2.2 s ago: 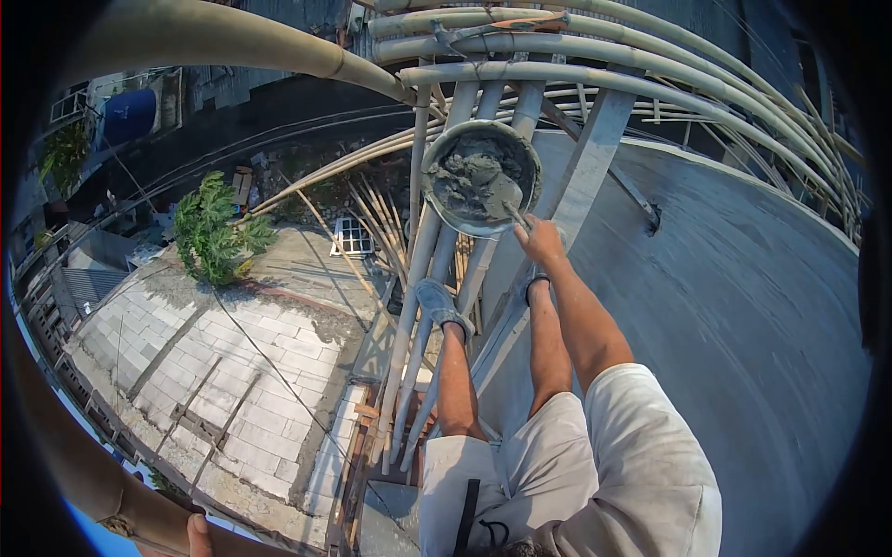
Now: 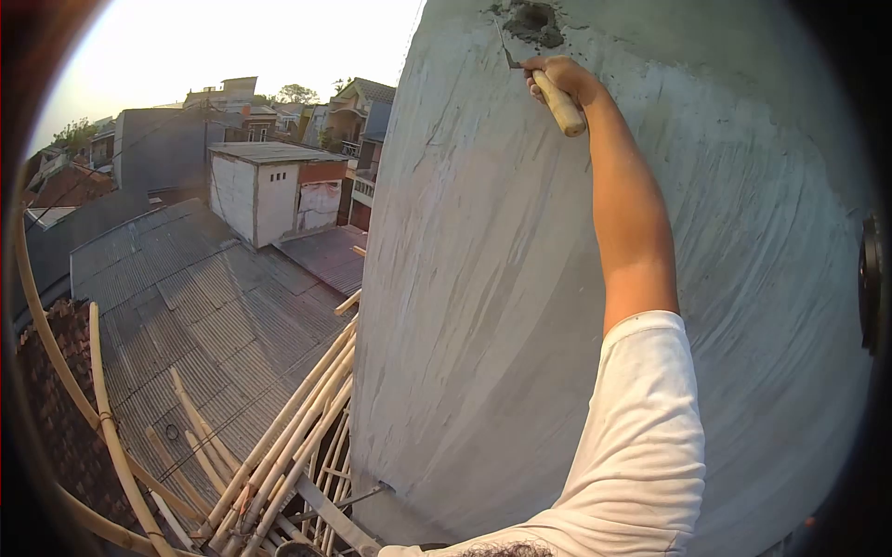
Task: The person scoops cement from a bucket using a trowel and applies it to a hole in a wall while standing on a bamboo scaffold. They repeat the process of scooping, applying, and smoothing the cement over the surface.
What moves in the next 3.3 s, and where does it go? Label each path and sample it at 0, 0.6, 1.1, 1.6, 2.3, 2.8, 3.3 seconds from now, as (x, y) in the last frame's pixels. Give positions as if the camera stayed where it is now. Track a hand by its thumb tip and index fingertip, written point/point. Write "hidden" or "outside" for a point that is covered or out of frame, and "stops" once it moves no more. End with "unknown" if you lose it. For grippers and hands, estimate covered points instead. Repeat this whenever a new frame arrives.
trowel with wooden handle: hidden hidden hidden (491, 193) (298, 546) (302, 552) outside

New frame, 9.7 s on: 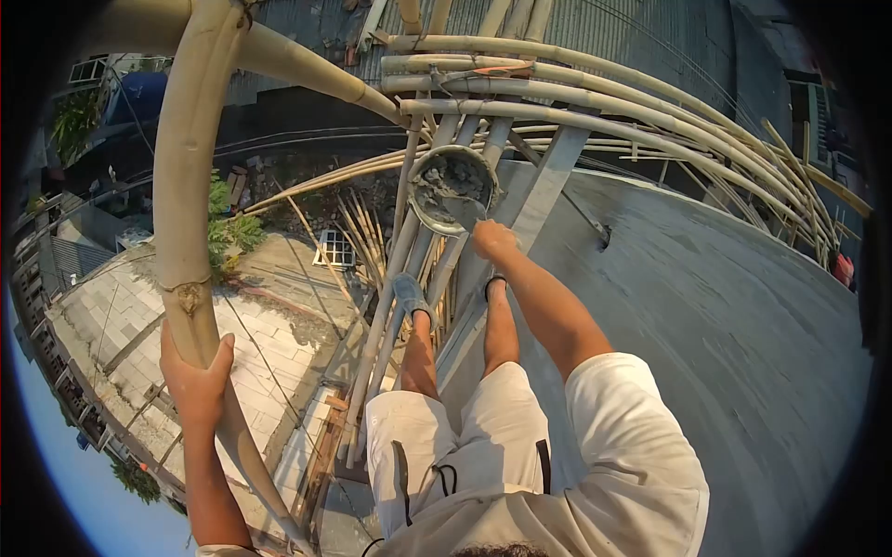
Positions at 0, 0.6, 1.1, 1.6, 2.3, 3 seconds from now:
trowel with wooden handle: (478, 217) (489, 191) (475, 209) (486, 185) (478, 197) (482, 216)
left hand: (224, 342)/(183, 310) (214, 352)/(172, 336) (226, 351)/(196, 334) (227, 356)/(190, 334) (222, 351)/(189, 333) (224, 351)/(186, 318)
right hand: (482, 241)/(484, 237) (497, 205)/(497, 200) (474, 214)/(483, 226) (483, 201)/(486, 201) (475, 203)/(481, 205) (490, 228)/(494, 223)

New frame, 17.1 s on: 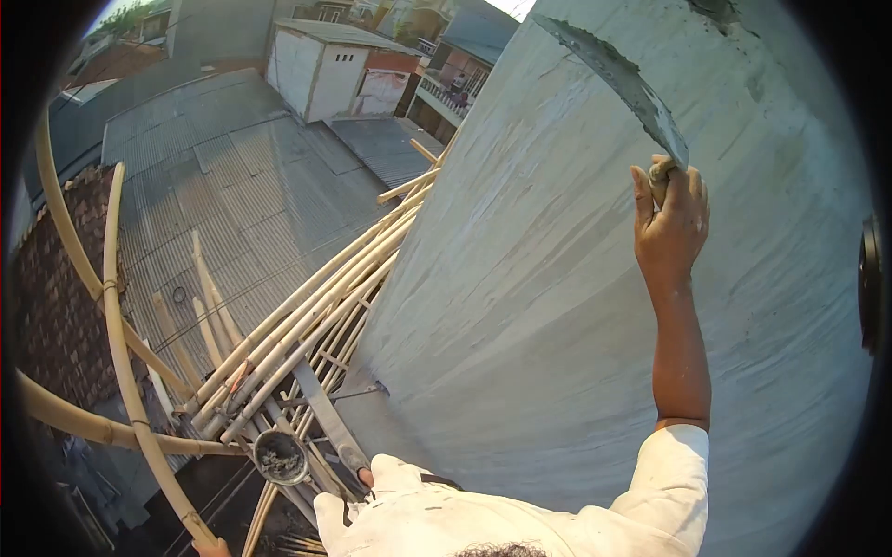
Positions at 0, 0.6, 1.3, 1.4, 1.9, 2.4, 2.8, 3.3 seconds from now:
trowel with wooden handle: (655, 139) (303, 453) (309, 482) (311, 483) (296, 479) (290, 474) (304, 518) outside
round cement bucket: (280, 457) (280, 457) (280, 457) (280, 457) (281, 460) (291, 469) (310, 502) (328, 551)
left hand: (220, 538)/(202, 538) (221, 540)/(206, 545) (229, 547)/(207, 549) (230, 548)/(206, 550) outside outside outside outside
right hand: (632, 170)/(656, 169) (304, 458)/(301, 450) (323, 481)/(314, 476) (325, 481)/(317, 476) (308, 481)/(300, 474) (301, 476)/(296, 469) (315, 517)/(315, 510) outside

